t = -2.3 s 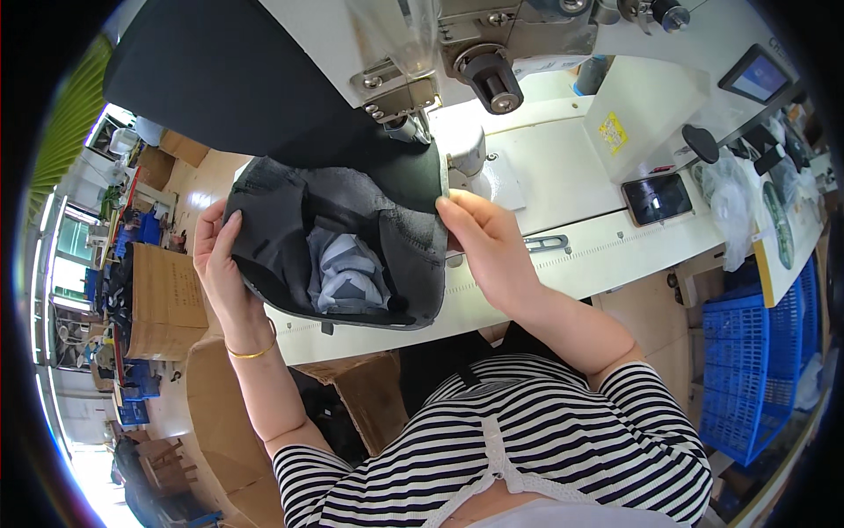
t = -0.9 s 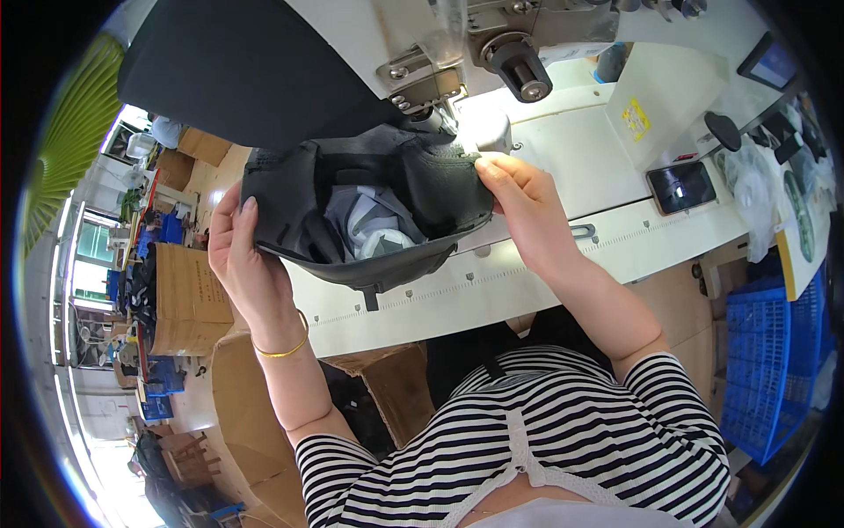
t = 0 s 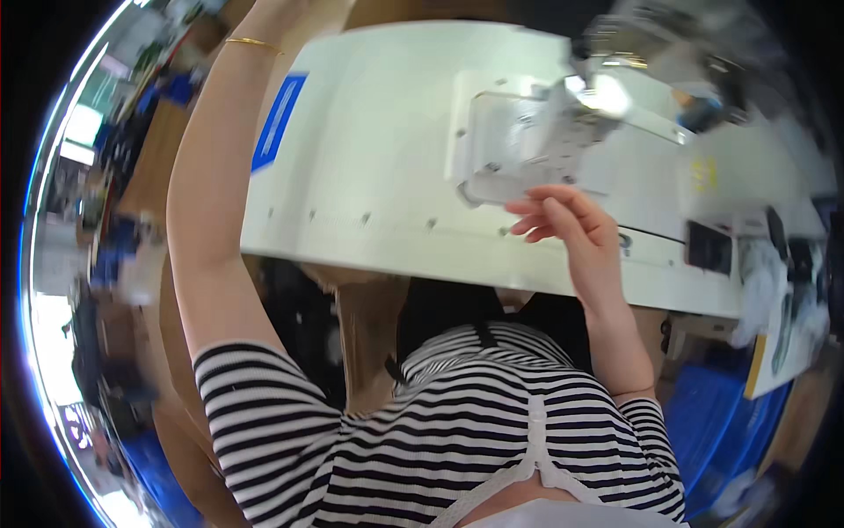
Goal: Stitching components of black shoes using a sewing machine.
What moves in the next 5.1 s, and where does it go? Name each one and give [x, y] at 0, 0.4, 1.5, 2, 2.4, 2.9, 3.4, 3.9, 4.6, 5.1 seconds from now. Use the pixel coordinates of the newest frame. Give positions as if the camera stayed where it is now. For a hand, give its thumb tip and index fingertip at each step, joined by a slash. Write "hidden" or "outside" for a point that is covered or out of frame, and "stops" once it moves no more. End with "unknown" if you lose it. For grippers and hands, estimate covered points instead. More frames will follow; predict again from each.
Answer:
black shoe upper with grey lining: hidden hidden hidden hidden hidden [330, 314] [257, 373] [492, 238] [540, 243] [519, 250]
black shoe upper with grey lining: hidden [341, 381] [341, 381] [339, 375] [344, 382] [317, 340] [192, 386] [284, 196] [287, 233] [269, 201]
left hand: outside [240, 306]/[242, 311] [331, 381]/[331, 372] [366, 384]/[366, 377] [366, 391]/[362, 390] [291, 349]/[297, 330] [171, 361]/[163, 340] [245, 98]/[250, 84] [245, 209]/[216, 179] [189, 192]/[191, 175]
right hand: [557, 200]/[536, 190] [359, 252]/[356, 245] unknown

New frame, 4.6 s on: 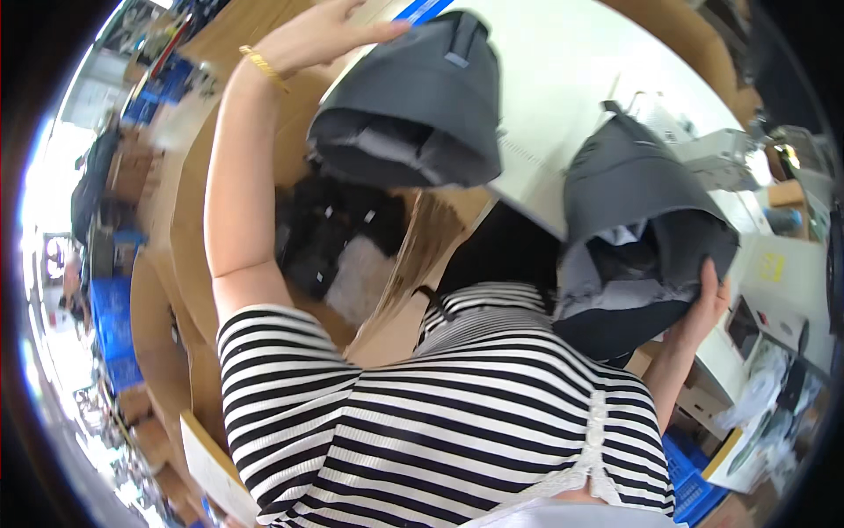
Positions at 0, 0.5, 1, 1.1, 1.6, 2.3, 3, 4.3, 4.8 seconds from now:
black shoe upper with grey lining: [640, 244] [624, 240] [613, 232] [615, 229] [642, 163] [640, 126] [665, 117] [687, 112] [690, 106]
black shoe upper with grey lining: [411, 106] [404, 67] [448, 18] [451, 17] [458, 0] stops
left hand: [397, 53]/[358, 16] [327, 10]/outside outside outside [566, 176]/[565, 187] [570, 151]/[578, 130] [630, 152]/[645, 126] [650, 121]/[660, 91] [645, 126]/[664, 109]
right hand: [708, 265]/[709, 249] [703, 255]/[703, 239] [693, 240]/[691, 225] [693, 235]/[690, 221] [726, 195]/[723, 182] [694, 214]/[682, 219] [715, 203]/[693, 196] [736, 188]/[715, 186] [731, 188]/[714, 190]

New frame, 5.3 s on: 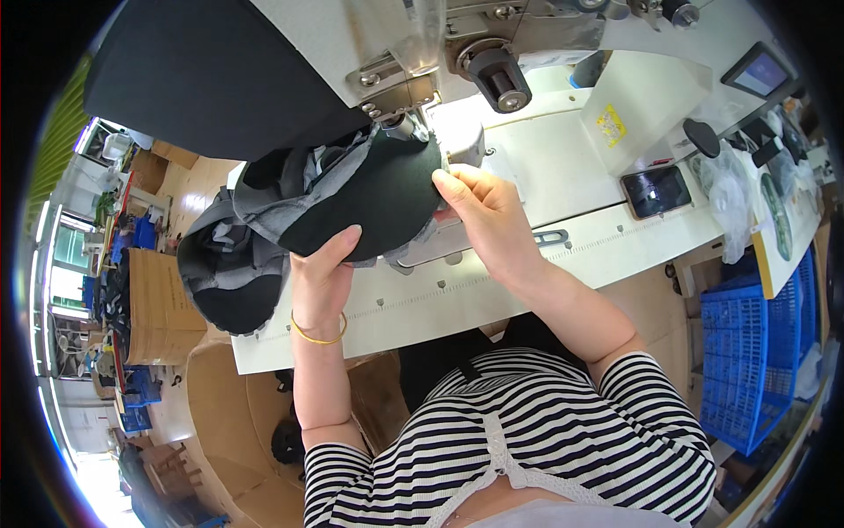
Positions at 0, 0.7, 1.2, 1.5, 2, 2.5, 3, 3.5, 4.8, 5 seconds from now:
black shoe upper with grey lining: [340, 195] [333, 185] [324, 208] [326, 224] [341, 228] [336, 237] [332, 237] [334, 232] [309, 156] hidden
left hand: [353, 236]/[352, 202] [367, 205]/[359, 179] [393, 189]/[395, 175] [418, 188]/[422, 178] [217, 222]/[234, 196] [243, 180]/[255, 174] [231, 196]/[239, 187] [222, 210]/[228, 199] [220, 99]/[226, 97] [220, 116]/[213, 115]
right hand: [438, 179]/[421, 192] [443, 164]/[421, 189] [448, 166]/[424, 182] [451, 170]/[431, 178] [422, 215]/[407, 232] [430, 209]/[419, 225] [433, 199]/[436, 228] [438, 186]/[423, 198] [451, 205]/[431, 188] [464, 220]/[443, 206]

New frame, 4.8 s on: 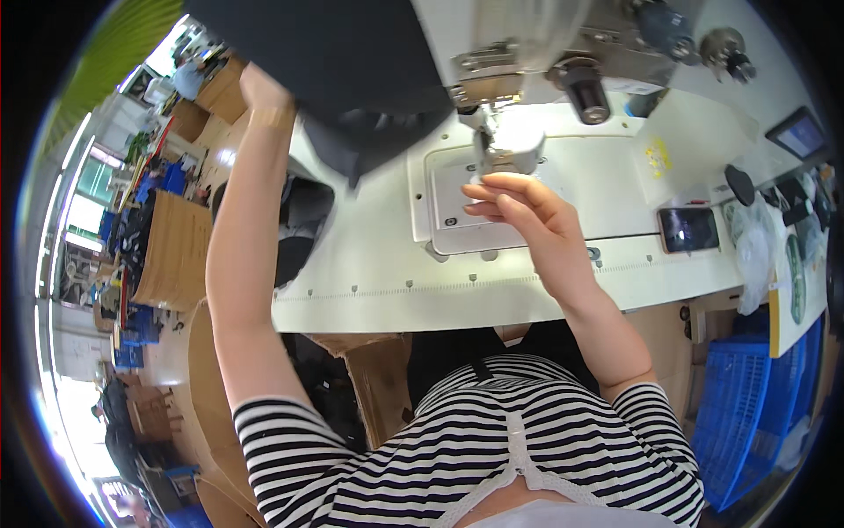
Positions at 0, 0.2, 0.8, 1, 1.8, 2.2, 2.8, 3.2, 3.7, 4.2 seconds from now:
black shoe upper with grey lining: [298, 224] [298, 224] [274, 227] [316, 212] [394, 196] [407, 182] [418, 178] [420, 175] [410, 160] [410, 157]
left hand: [290, 56]/[294, 56] [282, 74]/[274, 72] [264, 241]/[263, 224] [315, 244]/[307, 213] [372, 228]/[368, 192] [374, 219]/[366, 179] [376, 225]/[370, 183] [382, 219]/[371, 171] [399, 194]/[384, 156] [420, 184]/[400, 154]
right hand: [504, 200]/[487, 181] [513, 217]/[494, 201] [446, 253]/[436, 246] [443, 244]/[443, 226] [497, 211]/[482, 203] [501, 202]/[482, 193] [492, 201]/[474, 198] [491, 198]/[469, 196] [494, 170]/[476, 185] [496, 163]/[477, 181]

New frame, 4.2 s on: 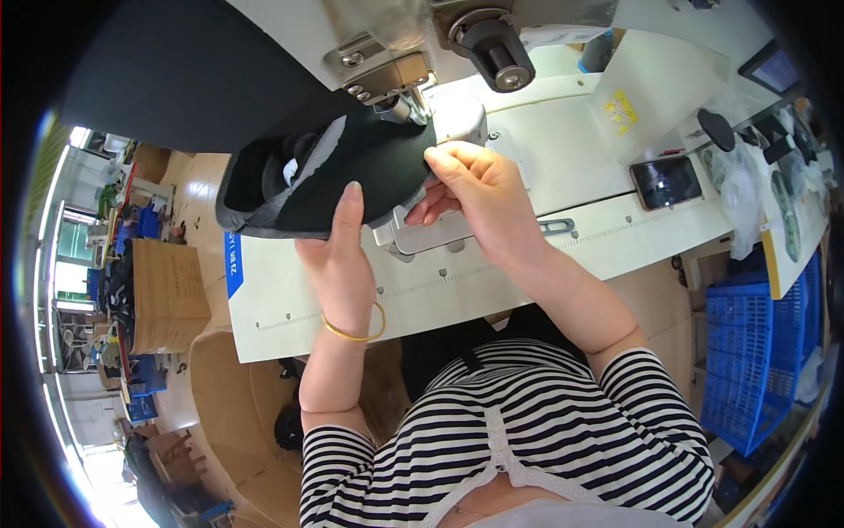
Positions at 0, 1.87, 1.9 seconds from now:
black shoe upper with grey lining: [327, 174] [314, 221] [313, 221]
left hand: [358, 193]/[335, 165] [219, 190]/[233, 179] [218, 193]/[232, 183]
right hand: [434, 153]/[418, 177] [432, 175]/[413, 193] [432, 175]/[412, 191]

